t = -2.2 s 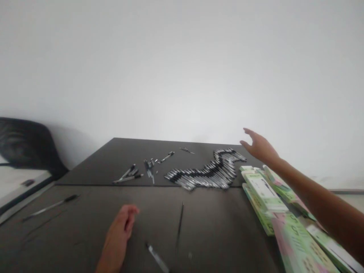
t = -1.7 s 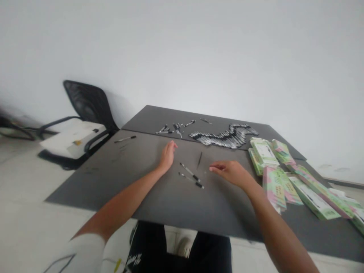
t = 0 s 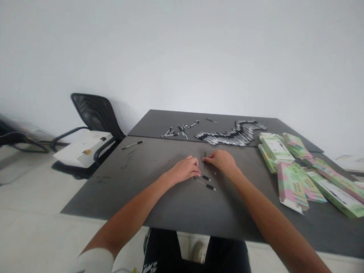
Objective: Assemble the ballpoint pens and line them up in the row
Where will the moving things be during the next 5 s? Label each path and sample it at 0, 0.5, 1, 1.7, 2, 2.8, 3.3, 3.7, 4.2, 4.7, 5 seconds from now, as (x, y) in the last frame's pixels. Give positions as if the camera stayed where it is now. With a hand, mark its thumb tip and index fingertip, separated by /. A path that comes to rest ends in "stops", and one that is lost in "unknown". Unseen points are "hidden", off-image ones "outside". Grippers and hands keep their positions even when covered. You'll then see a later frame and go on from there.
clear pen barrel with black grip: (200, 175) (196, 167) (201, 162) (206, 170) (207, 170) (204, 165) (172, 146) (169, 145) (170, 144) (172, 144) (174, 144)
thin black ink refill: (205, 158) (210, 161) (235, 143) (247, 154) (248, 154) hidden hidden hidden hidden hidden hidden
left hand: (200, 175)/(201, 175) (196, 167)/(196, 168) (204, 163)/(204, 162) (209, 171)/(210, 170) (210, 171)/(210, 171) (205, 166)/(206, 167) (173, 146)/(176, 147) (169, 144)/(171, 148) (171, 145)/(173, 148) (172, 145)/(174, 149) (174, 146)/(176, 149)
right hand: (205, 159)/(210, 161) (203, 153)/(205, 152) (232, 143)/(231, 147) (241, 155)/(242, 157) (238, 156)/(240, 157) (229, 156)/(227, 148) (223, 155)/(223, 156) (197, 139)/(197, 136) (189, 133)/(189, 132) (187, 132)/(189, 133) (200, 131)/(197, 131)

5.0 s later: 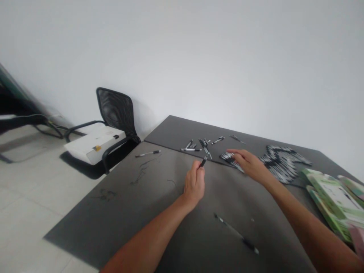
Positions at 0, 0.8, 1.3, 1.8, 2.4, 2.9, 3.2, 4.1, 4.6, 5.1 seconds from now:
clear pen barrel with black grip: (201, 167) (243, 213) (247, 222) (247, 221) (249, 223) (255, 226) (256, 228) (258, 233) (258, 230) (257, 228)
small silver pen tip cone: (221, 158) (278, 205) (279, 213) (279, 216) (272, 217) (270, 213) (267, 212) (272, 217) (267, 213) (269, 216)
left hand: (200, 168)/(203, 173) (246, 217)/(248, 216) (251, 225)/(252, 224) (250, 225)/(253, 225) (254, 228)/(255, 225) (260, 235)/(262, 232) (263, 236)/(263, 237) (267, 240)/(265, 243) (269, 239)/(265, 244) (265, 236)/(264, 244)
right hand: (234, 154)/(227, 152) (283, 207)/(270, 202) (282, 213)/(276, 207) (280, 215)/(275, 208) (269, 216)/(267, 211) (278, 217)/(264, 209) (273, 216)/(262, 205) (279, 222)/(263, 209) (270, 216)/(266, 210) (272, 218)/(265, 212)

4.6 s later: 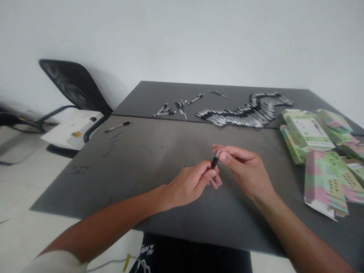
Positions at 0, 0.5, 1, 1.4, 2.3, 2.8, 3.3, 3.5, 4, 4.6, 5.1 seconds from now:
clear pen barrel with black grip: (211, 168) (211, 167) (212, 167) (212, 166) (210, 164) (207, 159) (166, 130) (167, 129) (171, 130) (172, 130) (184, 140)
small silver pen tip cone: (218, 152) (219, 155) (221, 152) (221, 152) (221, 149) (216, 143) (168, 116) (169, 115) (175, 116) (176, 117) (194, 127)
clear pen cap with black clip: hidden hidden hidden hidden hidden hidden hidden hidden (182, 101) (180, 99) (214, 127)
left hand: (216, 173)/(217, 178) (215, 172)/(217, 178) (215, 169)/(218, 174) (215, 168)/(218, 172) (214, 167)/(218, 170) (210, 161)/(213, 163) (167, 130)/(172, 137) (167, 128)/(171, 135) (172, 129)/(176, 137) (172, 130)/(176, 137) (186, 140)/(190, 145)
right hand: (218, 154)/(216, 151) (219, 155)/(213, 151) (221, 153)/(212, 150) (222, 152)/(212, 149) (220, 153)/(211, 150) (222, 149)/(217, 140) (200, 119)/(205, 126) (188, 107)/(186, 104) (180, 103)/(182, 103) (177, 95)/(181, 97) (215, 124)/(209, 121)

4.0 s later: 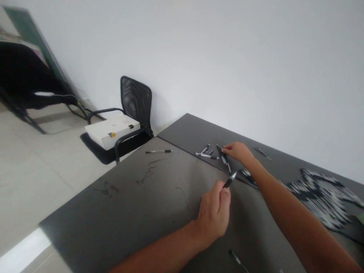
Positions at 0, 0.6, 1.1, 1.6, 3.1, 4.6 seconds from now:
clear pen barrel with black grip: (224, 189) (224, 189) (248, 218) outside outside outside
small silver pen tip cone: (234, 175) (234, 177) (267, 209) outside hidden hidden
clear pen cap with black clip: (225, 148) (228, 148) (307, 229) (347, 269) outside (307, 259)
left hand: (226, 189)/(227, 200) (225, 189)/(228, 200) (254, 223)/(254, 229) outside outside outside
right hand: (223, 150)/(223, 150) (227, 145)/(228, 147) (316, 230)/(292, 211) outside/(329, 254) outside/(324, 247) outside/(289, 269)

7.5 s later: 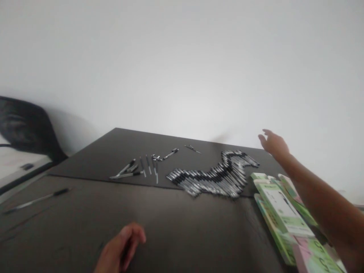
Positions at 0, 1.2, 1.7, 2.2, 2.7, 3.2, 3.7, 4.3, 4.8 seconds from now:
thin black ink refill: (156, 172) (156, 172) (161, 174) (169, 165) (195, 203) outside outside outside outside
left hand: (132, 222)/(144, 242) (147, 232)/(147, 244) (145, 237)/(146, 247) outside/(159, 270) outside outside outside outside outside
right hand: (257, 137)/(260, 133) (158, 176)/(163, 171) (158, 174)/(164, 169) (172, 177)/(176, 179) (194, 227)/(197, 226) outside outside outside outside

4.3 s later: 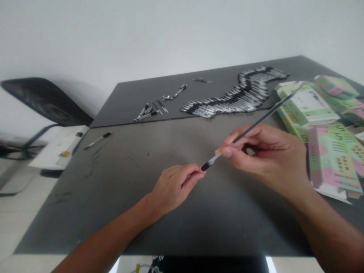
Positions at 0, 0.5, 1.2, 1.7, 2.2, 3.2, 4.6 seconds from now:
clear pen barrel with black grip: (195, 174) (194, 173) (194, 172) (190, 167) (182, 167) (177, 154) (170, 150)
thin black ink refill: (257, 123) (258, 124) (229, 142) hidden hidden hidden hidden
left hand: (203, 175)/(201, 173) (203, 174)/(200, 173) (202, 173)/(199, 172) (196, 170)/(196, 166) (186, 170)/(188, 166) (179, 161)/(179, 159) (168, 148)/(175, 153)
right hand: (219, 151)/(227, 149) (218, 152)/(229, 150) (209, 159)/(211, 158) (227, 134)/(221, 123) (211, 144)/(213, 145) (151, 108)/(151, 108) (172, 97)/(174, 96)

